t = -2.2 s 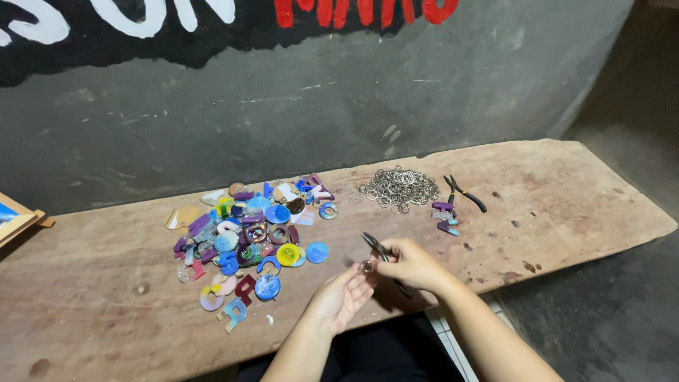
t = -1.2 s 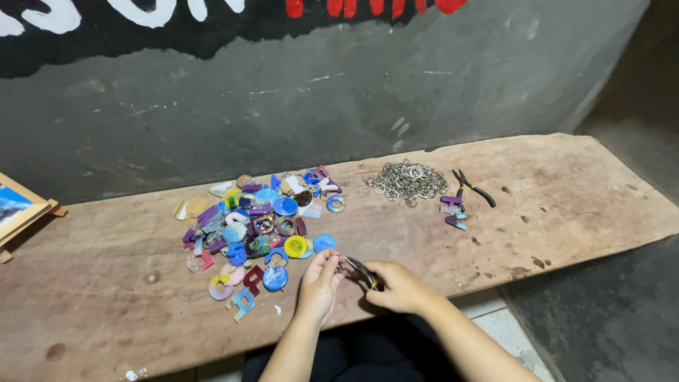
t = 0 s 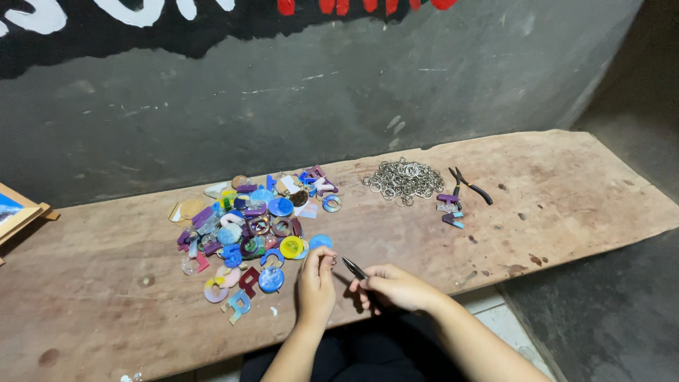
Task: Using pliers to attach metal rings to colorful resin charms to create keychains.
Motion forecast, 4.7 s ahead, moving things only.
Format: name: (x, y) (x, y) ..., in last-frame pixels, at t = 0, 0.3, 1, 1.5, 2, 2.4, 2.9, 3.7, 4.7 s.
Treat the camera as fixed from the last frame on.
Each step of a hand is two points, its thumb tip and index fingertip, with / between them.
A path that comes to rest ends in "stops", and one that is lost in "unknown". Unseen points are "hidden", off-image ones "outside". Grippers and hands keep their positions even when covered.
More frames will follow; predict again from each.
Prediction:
black-handled needle-nose pliers: (361, 275) (359, 275) (362, 274) (362, 277) (363, 280) (363, 281) (362, 280) (352, 264) (353, 264)
metal key ring with chain: (333, 261) (337, 263) (345, 265) (342, 272) (342, 275) (342, 278) (344, 276) (334, 269) (332, 269)
left hand: (326, 258)/(333, 258) (332, 255)/(338, 258) (339, 260)/(344, 259) (336, 261)/(344, 259) (337, 266)/(345, 267) (338, 268)/(344, 274) (337, 267)/(344, 268) (326, 262)/(331, 259) (326, 261)/(331, 263)
right hand: (366, 286)/(353, 292) (364, 283)/(355, 293) (359, 276)/(359, 296) (358, 279)/(364, 301) (361, 282)/(374, 307) (362, 284)/(375, 310) (361, 284)/(370, 307) (347, 271)/(358, 264) (346, 270)/(358, 268)

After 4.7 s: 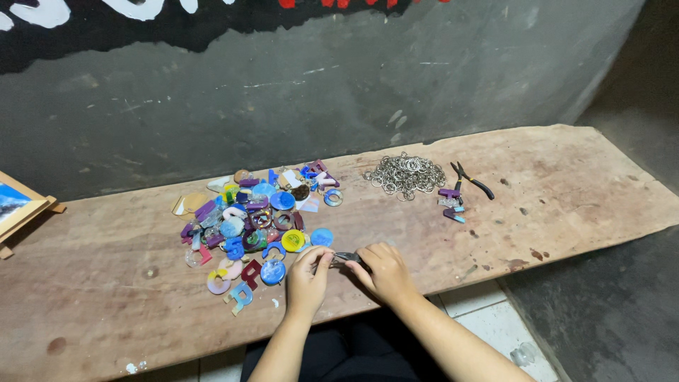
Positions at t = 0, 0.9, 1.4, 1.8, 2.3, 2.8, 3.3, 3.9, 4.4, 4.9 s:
black-handled needle-nose pliers: (354, 257) (356, 225) (356, 220) (356, 219) (357, 220) (357, 221) (356, 223) (348, 234) (341, 231) (346, 221)
metal key ring with chain: (334, 262) (336, 225) (337, 220) (337, 221) (337, 227) (338, 223) (337, 227) (331, 232) (330, 231) (343, 231)
yellow round resin charm: (293, 240) (293, 240) (293, 240) (293, 240) (299, 242) (311, 210) (326, 217) (301, 211) (297, 217) (302, 220)
left hand: (328, 254)/(333, 256) (314, 234)/(312, 226) (313, 216)/(314, 208) (278, 148)/(291, 189) (305, 257)/(294, 232) (319, 224)/(313, 200) (325, 220)/(328, 212) (302, 215)/(302, 208) (298, 217)/(294, 214) (319, 222)/(307, 205)
right hand: (348, 263)/(359, 261) (352, 229)/(357, 226) (352, 225)/(359, 224) (353, 224)/(359, 223) (352, 224)/(358, 223) (352, 224)/(359, 224) (351, 226)/(357, 224) (345, 241)/(344, 233) (344, 239)/(346, 233) (356, 220)/(356, 216)

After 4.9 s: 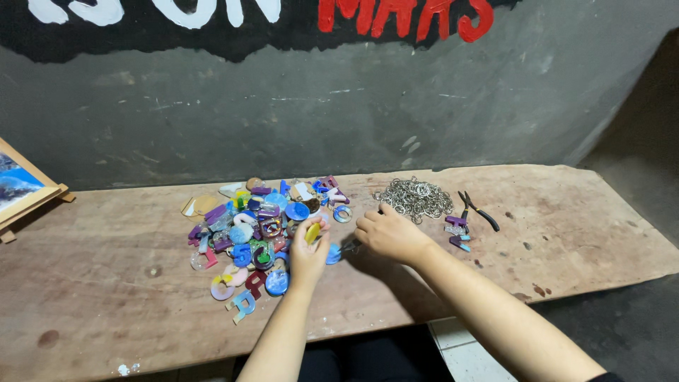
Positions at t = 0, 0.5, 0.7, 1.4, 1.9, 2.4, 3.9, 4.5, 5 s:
black-handled needle-nose pliers: (355, 238) (361, 234) (361, 232) (368, 238) (369, 241) (362, 256) (360, 251) stops
metal key ring with chain: (351, 247) (341, 238) (342, 237) (347, 239) (348, 244) (340, 263) (344, 256) (349, 250) (347, 250)
yellow round resin charm: (313, 232) (328, 234) (331, 237) (322, 228) (324, 232) (324, 243) (328, 249) hidden hidden
left hand: (328, 236)/(318, 218) (350, 245)/(334, 219) (354, 244)/(339, 222) (344, 230)/(324, 213) (346, 233)/(327, 217) (292, 250)/(328, 236) (342, 245)/(330, 241) (305, 230)/(303, 225) (362, 237)/(355, 228)
right hand: (365, 237)/(366, 233) (362, 244)/(362, 237) (359, 243)/(360, 236) (364, 244)/(365, 242) (358, 250)/(366, 245) (353, 263)/(362, 256) (358, 256)/(359, 249) stops

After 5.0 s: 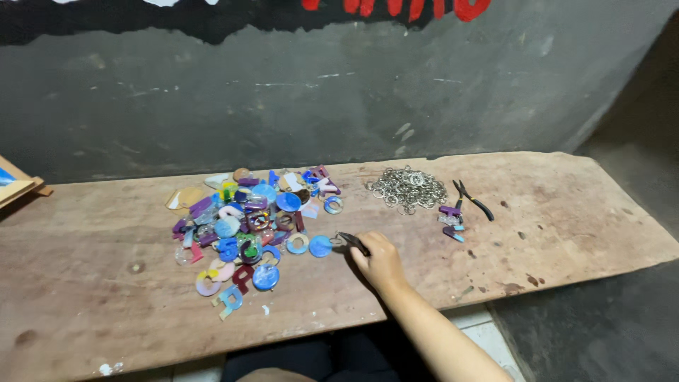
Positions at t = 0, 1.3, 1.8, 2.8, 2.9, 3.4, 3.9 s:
metal key ring with chain: (337, 243) (337, 253) (332, 255) (325, 257) stops
left hand: (341, 240)/(334, 230) (328, 237)/(325, 222) (331, 242)/(334, 228) (320, 243)/(328, 238) (320, 243)/(328, 239) (309, 240)/(323, 243) (310, 237)/(321, 240)

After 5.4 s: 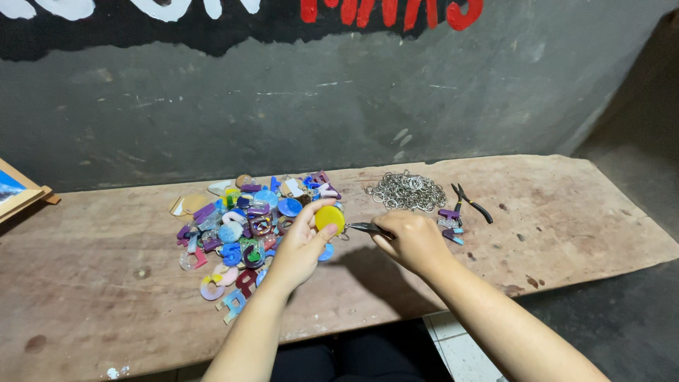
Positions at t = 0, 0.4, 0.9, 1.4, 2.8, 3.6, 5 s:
black-handled needle-nose pliers: (370, 228) (367, 232) (366, 235) (363, 246) (367, 262) stops
metal key ring with chain: (344, 233) (340, 238) (342, 242) (343, 248) (346, 264) stops
yellow round resin charm: (330, 220) (323, 220) (325, 223) (327, 224) (320, 259) (320, 262) (322, 264)
left hand: (337, 224)/(335, 199) (330, 225)/(327, 200) (332, 227)/(332, 201) (330, 228)/(334, 207) (345, 254)/(332, 252) (342, 257)/(338, 252) (340, 256)/(339, 254)
right hand: (375, 237)/(372, 226) (372, 241)/(370, 233) (371, 245)/(369, 237) (355, 259)/(356, 261) (364, 268)/(363, 263) (366, 271)/(365, 269) (364, 275)/(374, 281)

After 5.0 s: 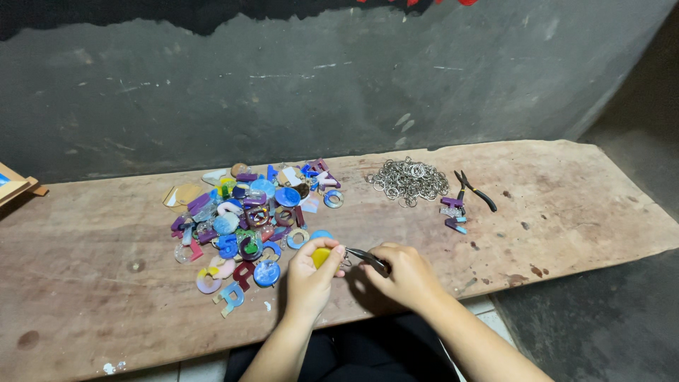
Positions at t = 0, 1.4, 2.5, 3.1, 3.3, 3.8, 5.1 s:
black-handled needle-nose pliers: (369, 259) (482, 167) (365, 229) (381, 241) (381, 243) (374, 248) (373, 247)
metal key ring with chain: (347, 260) (467, 159) (348, 221) (352, 240) (360, 246) (348, 254) (345, 258)
yellow round resin charm: (321, 257) (338, 261) hidden (335, 254) stops
black and yellow pliers: (469, 190) (457, 170) (323, 227) (323, 254) (319, 263) (326, 266) (325, 264)
left hand: (341, 248)/(339, 246) (338, 260)/(349, 258) (338, 221)/(353, 222) (331, 258)/(331, 250) (306, 272)/(315, 244) (301, 277)/(316, 245) (299, 272)/(311, 256)
right hand: (365, 267)/(376, 273) (477, 180)/(481, 182) (346, 242)/(356, 237) (371, 253)/(378, 244) (374, 255)/(379, 243) (382, 247)/(381, 251) (385, 241)/(382, 247)

